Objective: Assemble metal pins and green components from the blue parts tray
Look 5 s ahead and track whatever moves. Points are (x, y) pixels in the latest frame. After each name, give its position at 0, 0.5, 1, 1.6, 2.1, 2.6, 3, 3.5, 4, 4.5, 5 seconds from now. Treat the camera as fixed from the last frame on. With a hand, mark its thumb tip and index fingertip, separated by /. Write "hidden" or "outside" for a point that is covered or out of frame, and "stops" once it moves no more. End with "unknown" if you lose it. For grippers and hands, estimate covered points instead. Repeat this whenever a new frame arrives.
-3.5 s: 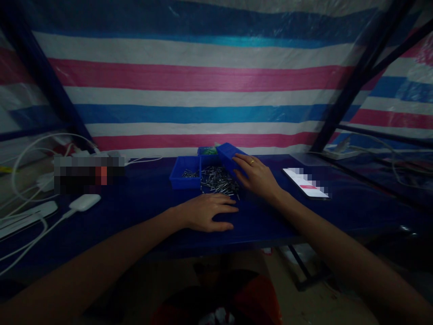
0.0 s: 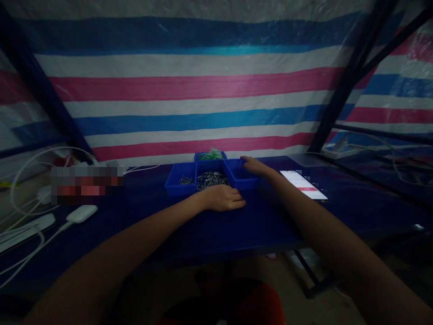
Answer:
large pile of metal pins: (212, 181) (211, 178) (205, 186) (210, 182) (213, 185) (213, 185) (210, 184) (209, 184) (211, 181) stops
left hand: (238, 204)/(245, 206) (233, 201)/(236, 198) (175, 165)/(171, 173) (171, 173)/(167, 178) (164, 187)/(162, 184) (210, 229)/(212, 200) (240, 210)/(238, 190) (239, 196)/(230, 177) (234, 190)/(228, 173) (226, 180)/(223, 167) (188, 213)/(179, 212)
right hand: (243, 165)/(240, 157) (237, 164)/(239, 157) (203, 197)/(197, 190) (197, 204)/(187, 201) (226, 175)/(224, 169) (230, 176)/(227, 172) (232, 177)/(227, 172) (236, 178)/(227, 174) (236, 177)/(228, 173) (234, 178)/(227, 174) (233, 178)/(227, 174)

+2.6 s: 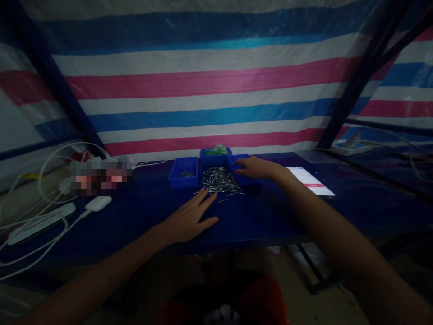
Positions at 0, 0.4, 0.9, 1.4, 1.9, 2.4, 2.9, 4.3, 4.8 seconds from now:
left hand: (216, 221)/(217, 194) (245, 204)/(244, 185) (244, 191)/(235, 172) (239, 185)/(233, 168) (232, 174)/(229, 162) (194, 205)/(186, 205) (208, 187)/(204, 192) (220, 200)/(213, 197) (220, 195)/(215, 195)
right hand: (236, 171)/(233, 167) (237, 172)/(233, 167) (241, 173)/(233, 169) (242, 172)/(234, 168) (239, 173)/(232, 169) (238, 173)/(233, 170) (236, 173)/(231, 170) (225, 195)/(223, 195) (235, 194)/(230, 194)

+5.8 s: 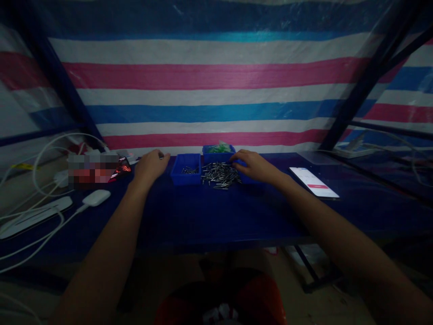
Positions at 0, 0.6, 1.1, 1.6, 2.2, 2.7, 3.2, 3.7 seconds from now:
blue plastic tray: (186, 169) (188, 169) (191, 167) (193, 167) (195, 168) (198, 164) (215, 157) (219, 153)
small batch of metal pins: (189, 170) (189, 170) (193, 168) (195, 167) (197, 168) (203, 166) (216, 182) hidden
left hand: (170, 154)/(164, 158) (179, 165)/(176, 170) (186, 160)/(182, 161) (190, 157)/(186, 157) (193, 161)/(187, 156) (196, 155)/(194, 153) (222, 152)/(213, 143) (226, 160)/(218, 148)
right hand: (235, 165)/(229, 162) (219, 198)/(215, 198) (221, 196)/(215, 193) (223, 195)/(216, 191) (223, 196)/(216, 193) (226, 189)/(225, 192) (238, 165)/(233, 164) (236, 168)/(231, 165)

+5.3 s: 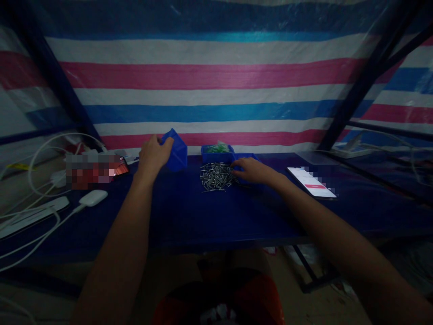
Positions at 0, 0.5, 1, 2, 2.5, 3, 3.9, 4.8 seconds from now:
blue plastic tray: (174, 151) (175, 164) (187, 168) stops
left hand: (170, 140)/(163, 142) (170, 160)/(166, 163) (182, 168)/(180, 170) (195, 164)/(195, 164) (213, 193)/(213, 194) (218, 186)/(218, 185) (215, 207)/(216, 202) (224, 206)/(221, 208)
right hand: (232, 172)/(230, 168) (231, 172)/(230, 168) (233, 174)/(230, 168) (244, 184)/(238, 181) (240, 181)/(235, 185) unknown

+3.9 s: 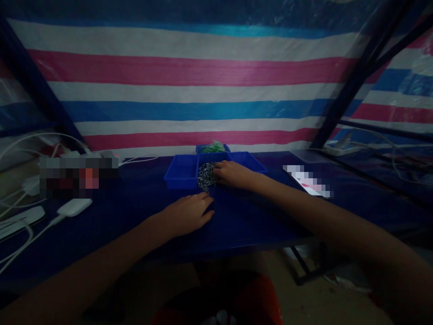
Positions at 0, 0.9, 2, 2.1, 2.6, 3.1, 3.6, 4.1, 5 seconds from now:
blue plastic tray: (213, 153) (213, 153) (215, 150) (215, 150) (215, 141) (214, 144) (213, 144) (210, 145) (218, 134)
heap of green component packets: (214, 147) (214, 147) (217, 149) (217, 150) (216, 142) (217, 161) (216, 169) stops
left hand: (213, 211)/(214, 205) (222, 210)/(220, 211) (207, 183)/(206, 182) (206, 183)/(205, 182) (207, 185)/(207, 183) (208, 187)/(208, 185) (208, 186)/(209, 184) (213, 191)/(212, 189) (229, 216)/(230, 205)
right hand: (219, 180)/(217, 178) (238, 184)/(227, 175) unknown

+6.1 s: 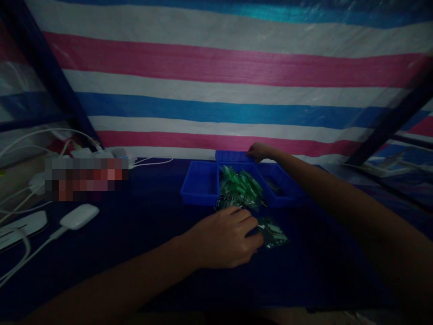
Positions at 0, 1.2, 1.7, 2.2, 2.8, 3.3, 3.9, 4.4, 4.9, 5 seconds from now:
left hand: (254, 250)/(253, 241) (274, 266)/(276, 252) (278, 254)/(279, 251) (235, 159)/(234, 159) (234, 177)/(232, 174) (225, 186)/(220, 183) (225, 191)/(223, 179) (244, 207)/(236, 204) (247, 225)/(237, 224) (247, 222)/(236, 223)

